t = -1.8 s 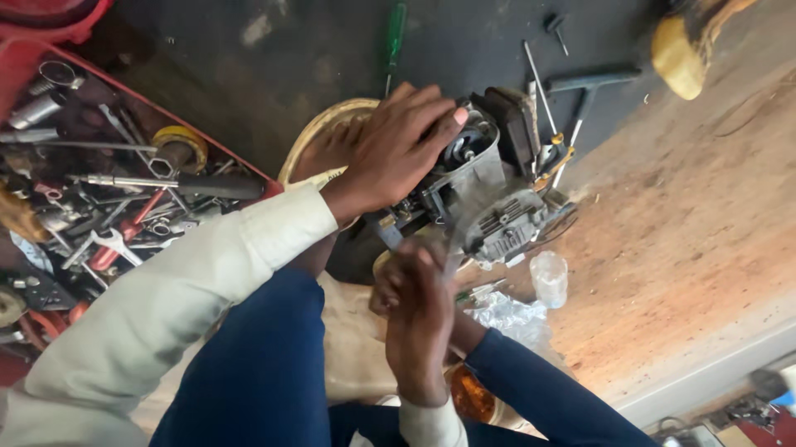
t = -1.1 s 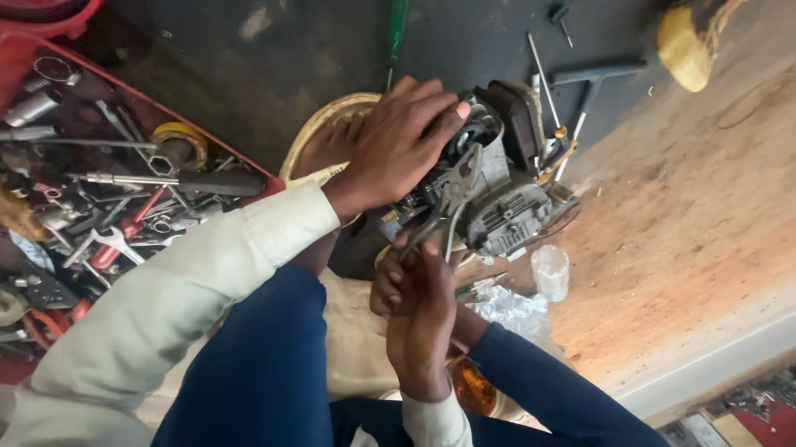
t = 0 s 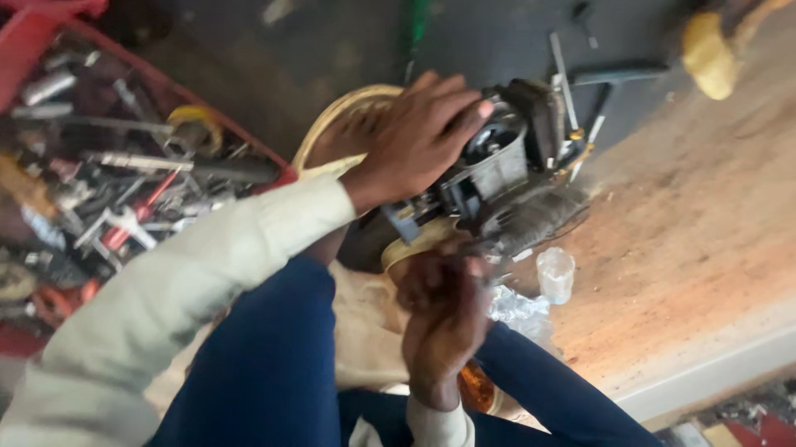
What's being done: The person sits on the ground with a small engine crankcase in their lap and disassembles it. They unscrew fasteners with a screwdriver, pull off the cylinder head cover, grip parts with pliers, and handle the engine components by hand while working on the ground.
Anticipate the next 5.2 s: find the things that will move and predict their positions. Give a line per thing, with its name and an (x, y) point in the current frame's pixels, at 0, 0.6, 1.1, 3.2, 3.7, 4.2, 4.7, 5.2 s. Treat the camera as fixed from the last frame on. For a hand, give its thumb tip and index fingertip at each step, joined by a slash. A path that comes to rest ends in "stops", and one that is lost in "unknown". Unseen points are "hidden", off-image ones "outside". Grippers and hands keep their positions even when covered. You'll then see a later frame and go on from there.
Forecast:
small engine block: (504, 174) (503, 174) (518, 183) (581, 211) stops
steel pliers: (510, 246) (710, 312) (675, 251) (637, 215) (630, 217) (623, 215) (616, 214) (535, 202)
small dark T-shaped metal part: (585, 21) (585, 21) (585, 21) (546, 13) (459, 133) (459, 134) (461, 154) (459, 122)
left hand: (486, 109)/(469, 116) (502, 146)/(476, 118) (504, 183)/(489, 118) (605, 41)/(618, 23) (520, 178)/(530, 164) (520, 173)/(533, 159) (504, 175)/(535, 166) (494, 177)/(535, 161)
right hand: (473, 262)/(445, 252) (626, 331)/(618, 306) (663, 287)/(680, 255) (600, 245)/(599, 239) (594, 249)/(593, 245) (588, 246)/(589, 243) (576, 252)/(589, 243) (545, 245)/(569, 226)

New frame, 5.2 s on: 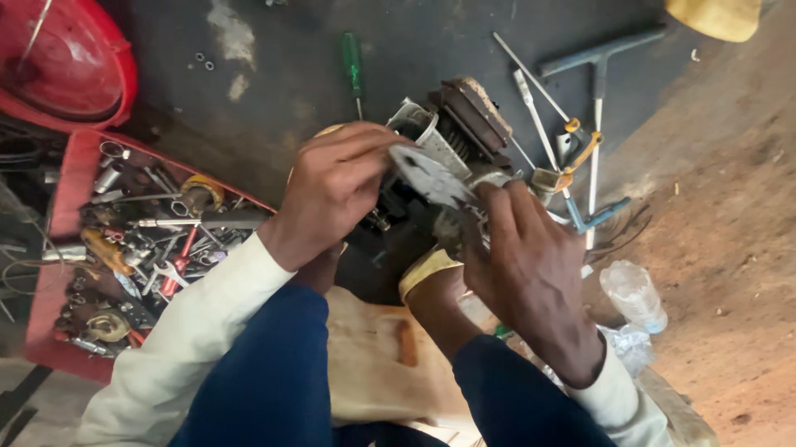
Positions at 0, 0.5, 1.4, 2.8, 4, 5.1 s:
steel pliers: (445, 189) (488, 163) (489, 159) (501, 140) (550, 28) (547, 30)
small dark T-shaped metal part: (388, 128) (374, 95) (398, 101) (387, 96) (327, 69) (327, 69)
left hand: (377, 169)/(403, 141) (382, 115)/(386, 102) (400, 122)/(398, 102) (385, 114)/(388, 96) (323, 113)/(315, 111) (371, 223)/(346, 125)
right hand: (478, 237)/(487, 210) (478, 195)/(502, 170) (479, 199)/(503, 170) (490, 191)/(516, 166) (558, 86)/(562, 67) (520, 187)/(556, 69)

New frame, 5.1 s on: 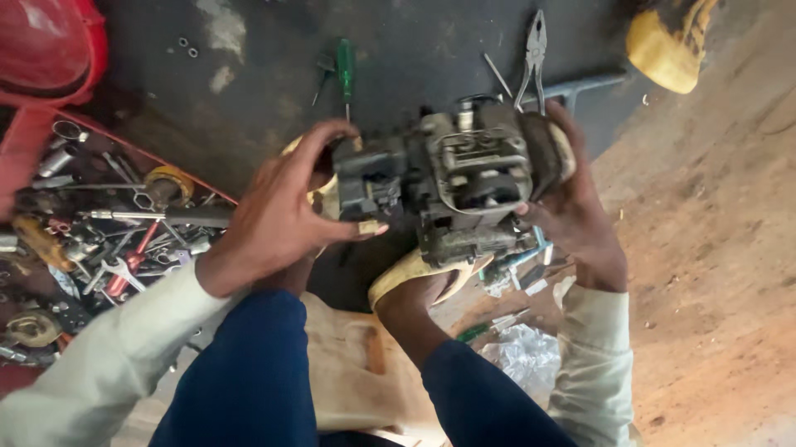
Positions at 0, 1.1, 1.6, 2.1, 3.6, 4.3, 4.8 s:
small engine block: (458, 180) (490, 234) stops
grey metal cylinder head cover: hidden hidden outside (665, 152) (476, 188) (481, 201) (483, 208)
right hand: (510, 210)/(546, 106) (492, 301)/(524, 232) (514, 207)/(533, 165) (629, 144)/(586, 99) (603, 178)/(591, 118) (551, 157)/(545, 131) (551, 172)/(543, 154)

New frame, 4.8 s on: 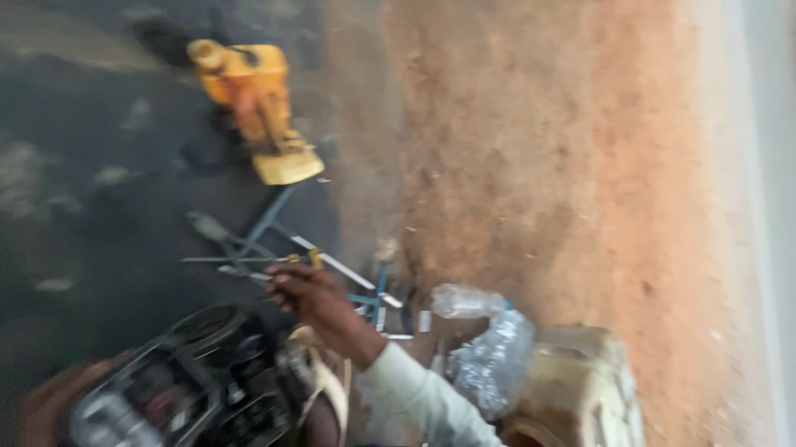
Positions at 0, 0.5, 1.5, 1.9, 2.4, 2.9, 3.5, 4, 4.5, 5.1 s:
grey metal cylinder head cover: (143, 400) (166, 382) (105, 399) (116, 396) (72, 433) (73, 438) (74, 434) (80, 422) (234, 412) outside
small dark bolts: hidden (296, 270) (285, 289) (286, 292) (273, 279) (268, 282) hidden hidden hidden hidden
left hand: (196, 374)/(108, 328) (209, 426)/(130, 337) (39, 435)/(104, 354) (127, 431)/(115, 379) outside/(54, 431) outside/(58, 418) (80, 441)/(41, 393) outside/(49, 380) outside/(190, 379) outside/(255, 435)
right hand: (284, 277)/(272, 271) (309, 275)/(299, 260) (308, 310)/(274, 272) (300, 303)/(275, 275) (277, 266)/(258, 267) (278, 262)/(252, 270) (170, 255)/(168, 256) (167, 262)/(161, 249) (280, 434)/(251, 344) outside/(286, 413)

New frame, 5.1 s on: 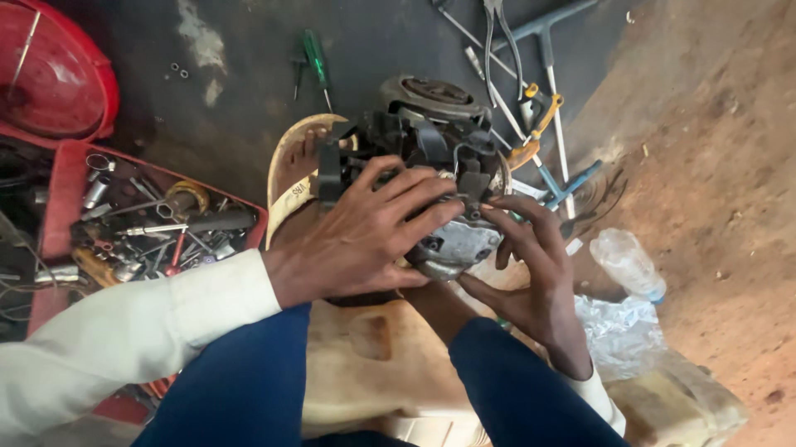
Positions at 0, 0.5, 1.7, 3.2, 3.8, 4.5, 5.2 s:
small engine block: (423, 155) (423, 155) (415, 156) (411, 162) (427, 166) (484, 178) (435, 169)
grey metal cylinder head cover: (455, 241) (449, 233) (447, 233) (442, 228) (443, 231) (455, 234) (449, 229)
small dark bolts: hidden hidden (480, 259) (497, 249) (506, 258) (514, 259) (506, 254)
left hand: (419, 282)/(456, 205) (415, 273)/(440, 202) (424, 245)/(463, 206) (420, 236)/(456, 203) (419, 267)/(460, 213) (436, 298)/(437, 188) (429, 257)/(463, 229)
right hand: (464, 275)/(485, 209) (458, 258)/(474, 199) (486, 265)/(481, 251) (501, 257)/(507, 250) (507, 264)/(514, 254) (515, 268)/(521, 261) (509, 265)/(513, 257)

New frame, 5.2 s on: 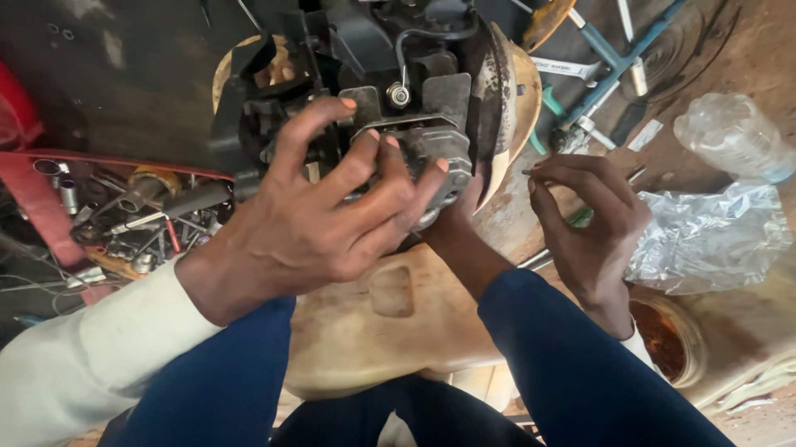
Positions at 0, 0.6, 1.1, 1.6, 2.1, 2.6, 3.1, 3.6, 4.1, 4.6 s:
small engine block: (379, 75) (367, 80) (354, 72) (337, 65) (332, 59) (297, 69) (291, 57) (303, 62) (312, 64) (314, 61)
grey metal cylinder head cover: (420, 164) (423, 153) (426, 147) (407, 158) (401, 149) (390, 155) stops
small dark bolts: (529, 173) (488, 194) (430, 184) hidden hidden hidden hidden hidden hidden hidden
left hand: (401, 208)/(435, 161) (389, 183)/(428, 150) (385, 177)/(416, 149) (332, 163)/(345, 132) (324, 169)/(333, 132) (284, 218)/(231, 131) (279, 220)/(226, 134) (284, 218)/(238, 143) (290, 216)/(244, 141) (292, 213)/(246, 138)
right hand: (536, 187)/(539, 175) (497, 203)/(509, 199) (447, 196)/(431, 192) (422, 192)/(402, 173) (441, 200)/(435, 175) (461, 213)/(426, 184) (474, 220)/(428, 178) (466, 196)/(467, 180) (457, 197)/(450, 173) (469, 215)/(444, 174)

